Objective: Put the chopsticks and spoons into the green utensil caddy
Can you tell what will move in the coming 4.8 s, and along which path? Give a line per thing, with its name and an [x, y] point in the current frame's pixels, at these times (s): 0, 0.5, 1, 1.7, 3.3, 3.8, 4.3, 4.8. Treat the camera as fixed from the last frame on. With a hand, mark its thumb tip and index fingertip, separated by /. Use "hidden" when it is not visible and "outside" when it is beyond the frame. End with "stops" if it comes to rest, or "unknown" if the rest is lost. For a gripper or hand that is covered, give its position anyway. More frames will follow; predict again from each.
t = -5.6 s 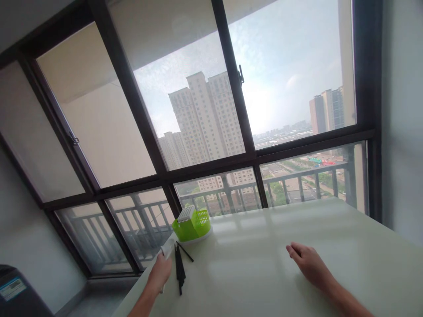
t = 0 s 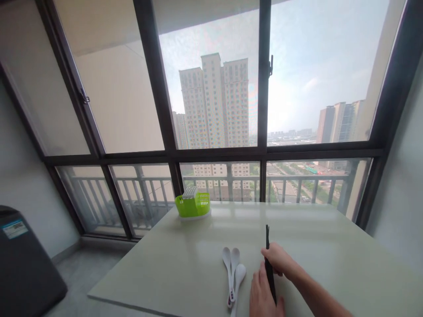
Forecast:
green utensil caddy: [193, 205] [193, 205] [196, 205] [230, 208] [250, 216] stops
pair of black chopsticks: hidden hidden hidden hidden [269, 268] [283, 275] [274, 260] [277, 250]
right hand: [262, 250]/[266, 261] [259, 257]/[265, 265] [278, 241]/[284, 253] [277, 239]/[281, 247] [273, 270]/[274, 270] [280, 268]/[278, 264] [273, 256]/[276, 257] [276, 256]/[276, 262]

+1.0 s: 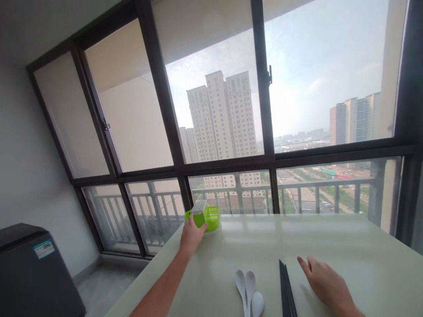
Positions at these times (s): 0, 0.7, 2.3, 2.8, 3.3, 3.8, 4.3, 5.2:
green utensil caddy: [206, 219] [242, 222] [265, 232] stops
pair of black chopsticks: hidden hidden [292, 296] [310, 307] [297, 287] [300, 275] [293, 267] [251, 210]
left hand: [207, 224]/[200, 215] [242, 210]/[236, 204] unknown
right hand: [300, 261]/[309, 276] [299, 258]/[304, 269] [297, 299]/[299, 299] [306, 296]/[302, 291] [295, 282]/[300, 283] [299, 283]/[299, 290] [288, 283]/[290, 290] [297, 259]/[296, 262]

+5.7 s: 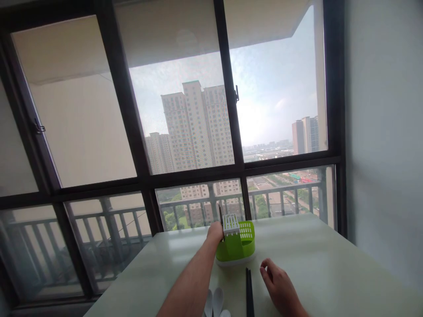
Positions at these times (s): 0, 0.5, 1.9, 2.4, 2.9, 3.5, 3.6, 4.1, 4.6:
pair of black chopsticks: hidden hidden hidden [260, 309] [246, 303] [244, 309] [242, 303] [208, 215] [223, 220]
left hand: [227, 228]/[223, 228] [227, 229]/[223, 228] [222, 246]/[218, 243] [250, 314]/[249, 302] [247, 315]/[245, 312] [247, 311]/[249, 313] [245, 311]/[247, 308] [213, 216]/[212, 217] [226, 222]/[223, 223]

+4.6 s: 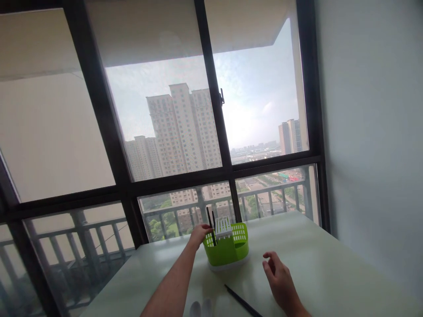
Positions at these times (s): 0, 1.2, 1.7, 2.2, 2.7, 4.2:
pair of black chopsticks: [244, 303] [244, 303] [249, 309] [240, 307] [231, 305] [209, 227]
left hand: [215, 227]/[211, 229] [216, 225]/[213, 227] [207, 271]/[207, 275] [244, 292]/[243, 301] [235, 302]/[239, 296] [212, 233]/[213, 231]
right hand: [264, 261]/[264, 260] [257, 278]/[258, 282] outside/[262, 313] [249, 311]/[252, 315] [241, 303]/[245, 303] [256, 290]/[258, 292]

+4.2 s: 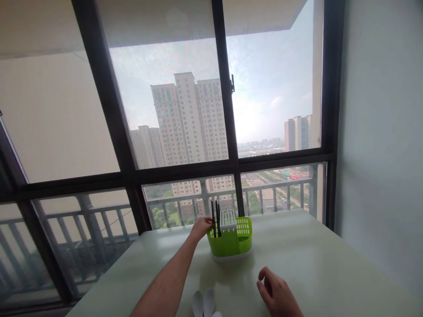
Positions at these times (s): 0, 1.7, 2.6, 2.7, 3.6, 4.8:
white soup spoon: [198, 304] [195, 292] [213, 229] [213, 232] [215, 234] [215, 234]
white soup spoon: [209, 301] [209, 301] [209, 301] [209, 301] [209, 301] [198, 219]
left hand: [216, 225]/[216, 223] [200, 305]/outside [216, 236]/[218, 236] [215, 236]/[219, 236] [199, 243]/[202, 227] [201, 209]/[199, 209]

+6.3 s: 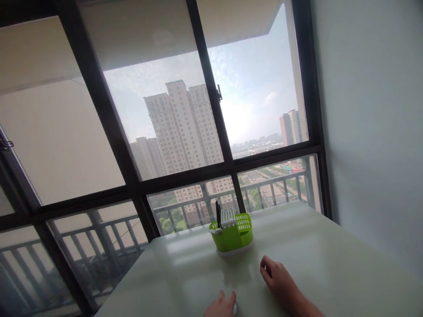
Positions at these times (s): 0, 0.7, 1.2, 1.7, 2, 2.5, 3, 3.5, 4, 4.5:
green utensil caddy: [231, 234] [231, 234] [231, 234] [231, 234] [231, 234] [234, 235] [272, 221] [293, 213] stops
white soup spoon: [233, 308] [200, 217] [208, 230] [208, 230] [208, 230] [208, 230] hidden hidden hidden hidden
left hand: outside/[236, 306] [194, 211]/[198, 210] [206, 229]/[210, 229] [196, 249]/[196, 239] [203, 260]/[202, 258] [204, 261]/[206, 260] stops
right hand: [262, 268]/[262, 272] [262, 268]/[262, 272] [262, 268]/[262, 272] [262, 268]/[263, 272] [257, 253]/[254, 244] [250, 238]/[250, 239] [289, 224]/[288, 225] [311, 215]/[311, 217] [315, 215]/[312, 211] [296, 199]/[295, 195]

